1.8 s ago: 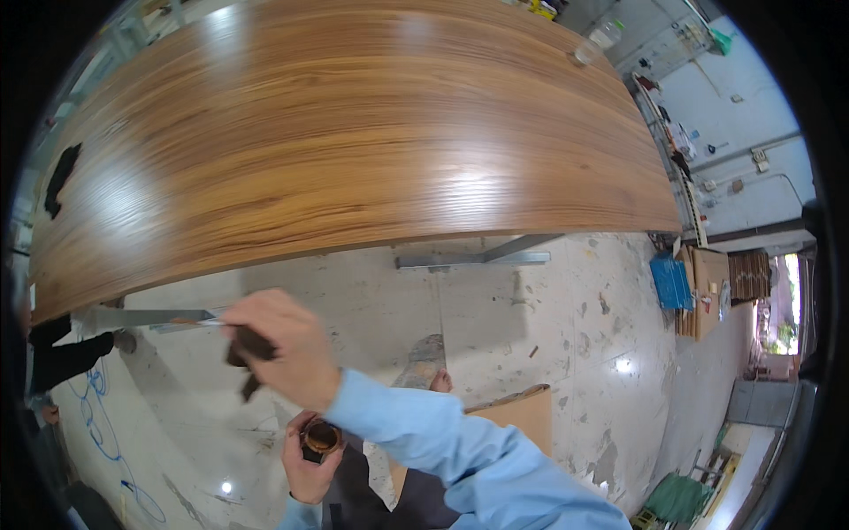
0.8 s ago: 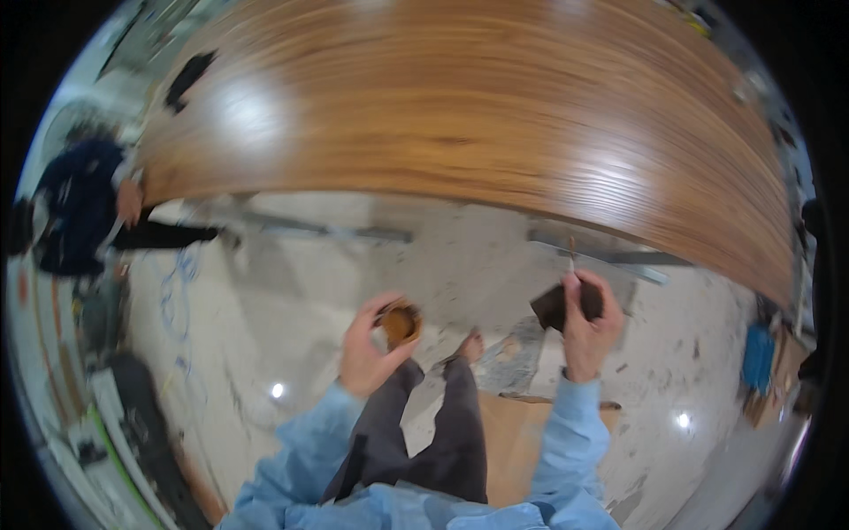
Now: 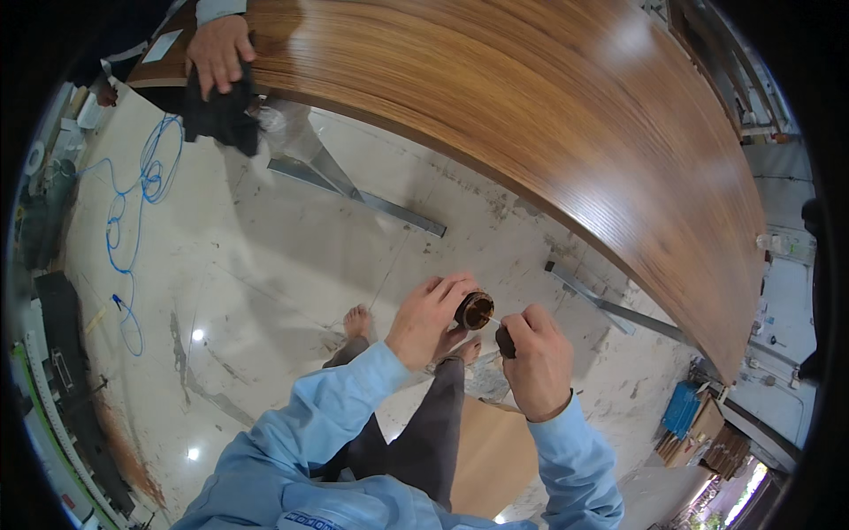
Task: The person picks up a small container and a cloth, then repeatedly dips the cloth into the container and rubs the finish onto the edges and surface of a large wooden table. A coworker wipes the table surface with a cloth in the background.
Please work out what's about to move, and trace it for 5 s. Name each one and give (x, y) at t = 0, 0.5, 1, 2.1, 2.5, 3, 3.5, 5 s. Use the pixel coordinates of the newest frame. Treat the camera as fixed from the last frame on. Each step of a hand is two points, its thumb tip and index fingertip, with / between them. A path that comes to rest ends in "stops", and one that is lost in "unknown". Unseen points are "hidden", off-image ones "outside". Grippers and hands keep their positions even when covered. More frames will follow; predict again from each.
small jar of brown stain: (474, 310) (459, 311) (496, 326) (465, 363) (468, 364) (463, 360) (443, 347) (360, 331)
dark brown cloth: (505, 341) (502, 366) (534, 390) (628, 324) (628, 325) (632, 330) (577, 297) (516, 257)
thin touch-up brush: (492, 318) (485, 332) (525, 351) (647, 304) (644, 306) (650, 307) (594, 268) (533, 219)
left hand: (461, 329)/(476, 287) (454, 335)/(462, 288) (487, 344)/(503, 302) (464, 383)/(477, 342) (466, 384)/(481, 344) (462, 380)/(476, 338) (443, 371)/(454, 326) (370, 354)/(367, 305)
right hand: (508, 344)/(506, 333) (501, 365)/(506, 351) (532, 384)/(540, 372) (642, 315)/(645, 315) (643, 315)/(647, 315) (632, 312)/(639, 312) (598, 288)/(606, 286) (533, 243)/(540, 242)

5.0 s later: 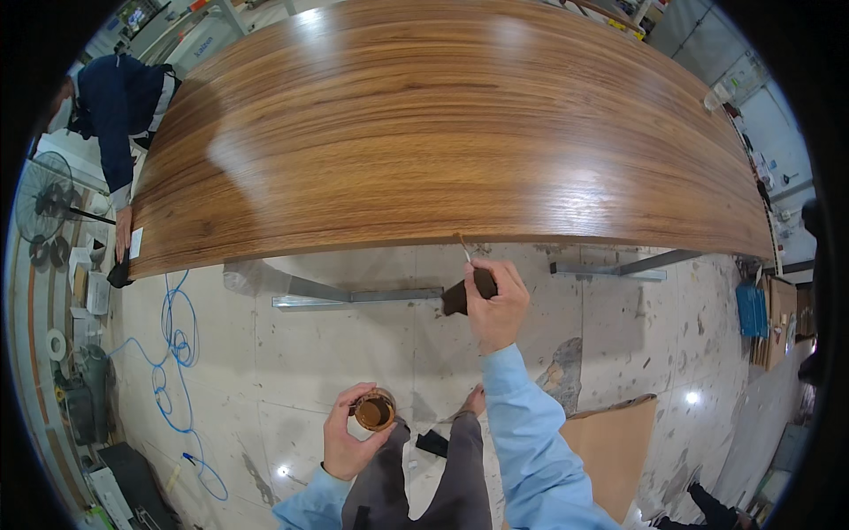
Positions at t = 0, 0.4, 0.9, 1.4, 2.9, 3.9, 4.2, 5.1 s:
small jar of brown stain: (373, 411) (353, 409) (332, 406) (335, 406) (440, 393) (411, 382) (395, 385) (312, 424)
dark brown cloth: (468, 291) (446, 295) (446, 296) (501, 294) hidden hidden (689, 240) (361, 243)
thin touch-up brush: (466, 252) (443, 255) (451, 257) (506, 250) hidden hidden hidden hidden
right hand: (477, 272)/(483, 267) (458, 272)/(468, 268) (441, 266)/(451, 266) (498, 262)/(505, 266) unknown

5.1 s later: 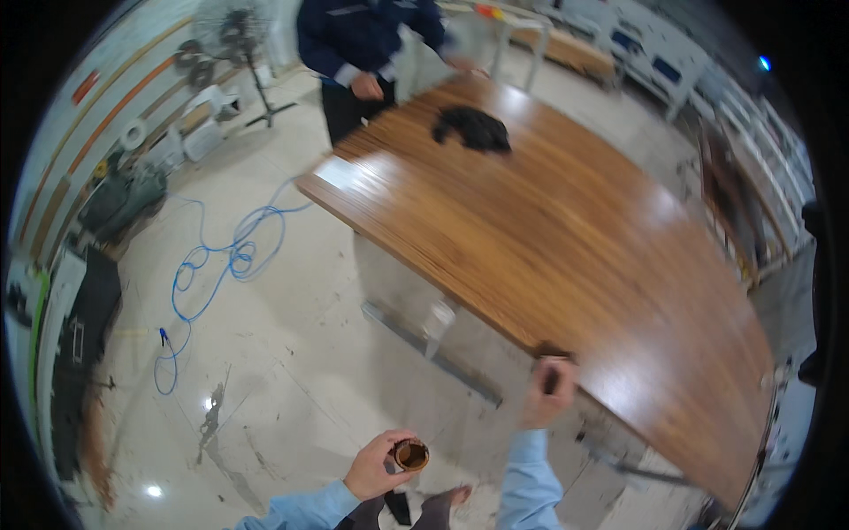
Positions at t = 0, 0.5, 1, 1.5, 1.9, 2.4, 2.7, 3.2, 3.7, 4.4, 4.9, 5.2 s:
small jar of brown stain: (409, 456) (330, 427) (346, 381) (392, 387) (403, 409) (363, 343) (331, 297) (296, 281) (328, 250) (331, 263) (343, 268) (348, 267)
dark brown cloth: (552, 367) (478, 413) (540, 491) (675, 489) (667, 455) (613, 407) (492, 378) (452, 383) (469, 382) (448, 396) (430, 388) (412, 345)
thin touch-up brush: hidden hidden hidden hidden hidden (626, 398) (511, 352) (468, 340) (478, 338) (454, 349) (445, 331) (410, 281)
left hand: (415, 471)/(410, 436) (345, 445)/(331, 409) (361, 400)/(352, 360) (409, 404)/(395, 361) (425, 429)/(400, 384) (387, 363)/(360, 325) (345, 316)/(329, 278) (310, 303)/(296, 265) (334, 271)/(332, 233) (337, 286)/(335, 246) (346, 294)/(350, 249) (352, 292)/(352, 244)
right hand: (545, 365)/(546, 365) (476, 399)/(485, 395) (565, 484)/(563, 484) (688, 481)/(685, 485) (670, 445)/(672, 444) (610, 396)/(613, 397) (502, 364)/(505, 360) (456, 355)/(460, 351) (466, 348)/(475, 342) (453, 361)/(463, 362) (447, 344)/(456, 342) (427, 301)/(430, 285)

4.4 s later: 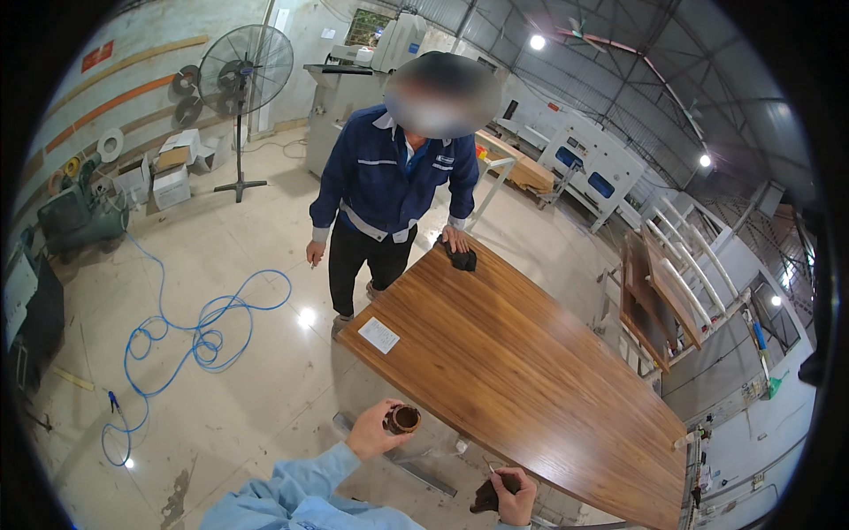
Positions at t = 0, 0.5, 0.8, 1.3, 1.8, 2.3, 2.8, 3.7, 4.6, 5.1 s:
small jar of brown stain: (402, 420) (418, 426) (423, 426) (434, 436) (434, 445) (430, 440) stops
dark brown cloth: (492, 493) (503, 490) (513, 475) (473, 458) (453, 451) (467, 454) (469, 453) (468, 456) stops
thin touch-up brush: (492, 469) (507, 464) (506, 449) (455, 444) (444, 445) (450, 444) (451, 443) stops
left hand: (411, 437)/(402, 407) (426, 445)/(420, 413) (428, 442)/(425, 411) (433, 450)/(437, 420) stops
right hand: (494, 475)/(497, 475) (509, 470)/(513, 469) (514, 457)/(519, 452) (476, 458)/(473, 448) (457, 452)/(451, 442) (467, 456)/(464, 444) (465, 453)/(464, 444) (469, 457)/(464, 443) (469, 460)/(464, 446) (469, 464)/(466, 453)

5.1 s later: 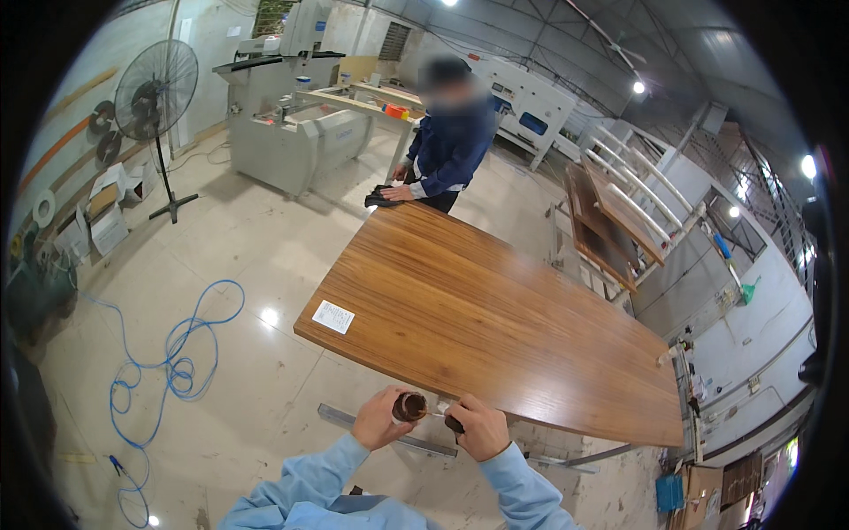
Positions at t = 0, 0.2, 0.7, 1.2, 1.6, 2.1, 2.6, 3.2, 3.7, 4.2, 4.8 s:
small jar of brown stain: (410, 407) (414, 408) (441, 428) (450, 464) (456, 479) (458, 482) (456, 482) (445, 477) (424, 470) (400, 462) (370, 453)
dark brown cloth: (454, 423) (459, 430) (478, 470) (551, 469) (554, 452) (553, 449) (542, 446) (519, 444) (493, 439) (452, 433) (457, 428)
thin touch-up brush: (435, 413) (443, 420) (482, 445) (563, 455) (563, 439) (561, 435) (542, 433) (527, 430) (492, 423) (458, 415) (457, 412)
left hand: (416, 424)/(409, 394) (418, 425)/(413, 395) (443, 444)/(445, 415) (448, 480)/(457, 452) (456, 494)/(462, 467) (456, 496)/(464, 470) (454, 496)/(463, 470) (443, 491)/(451, 464) (427, 484)/(429, 456) (402, 476)/(405, 448) (371, 468)/(376, 439)
right hand: (454, 425)/(448, 414) (457, 428)/(455, 420) (477, 458)/(478, 455) (557, 460)/(560, 460) (559, 444)/(563, 443) (556, 442)/(560, 440) (538, 441)/(543, 436) (517, 438)/(523, 433) (487, 434)/(495, 428) (456, 426)/(462, 422) (448, 422)/(456, 415)

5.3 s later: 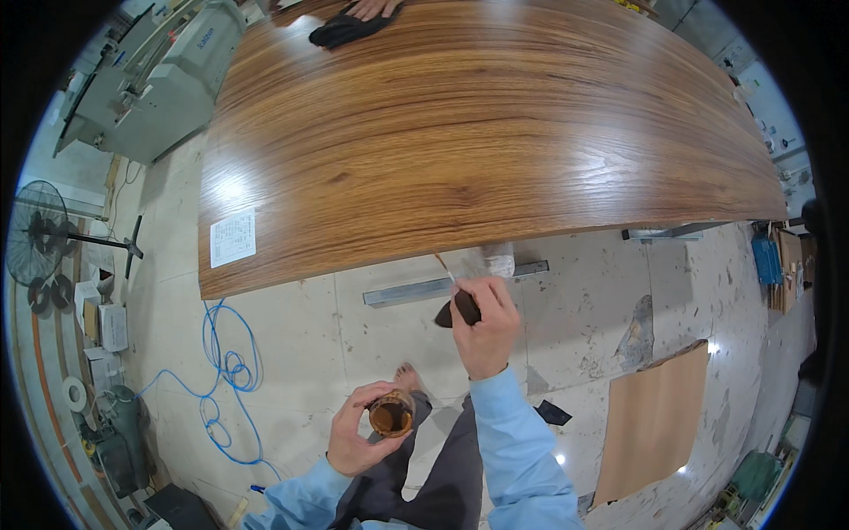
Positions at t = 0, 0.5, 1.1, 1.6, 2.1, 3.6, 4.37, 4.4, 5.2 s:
small jar of brown stain: (390, 415) (368, 412) (352, 413) (372, 405) (440, 396) (495, 402) (308, 443) (309, 443) (306, 412)
dark brown cloth: (459, 310) (443, 316) (480, 305) (528, 295) (613, 274) (678, 229) (257, 359) (279, 357) (426, 260)
thin touch-up brush: (448, 272) (443, 287) (471, 271) (525, 260) (622, 242) hidden (250, 329) (270, 324) (413, 268)
left hand: (405, 432)/(387, 391) (385, 430)/(361, 390) (372, 428)/(346, 389) (389, 424)/(370, 382) (456, 416)/(441, 369) (505, 422)/(496, 378) (328, 457)/(303, 425) (326, 458)/(302, 426) (323, 428)/(303, 393)
right hand: (473, 292)/(477, 284) (440, 295)/(445, 283) (471, 284)/(476, 280) (524, 278)/(531, 271) (617, 254)/(622, 250) (674, 213)/(675, 213) (261, 341)/(258, 329) (277, 343)/(276, 330) (419, 264)/(412, 250)

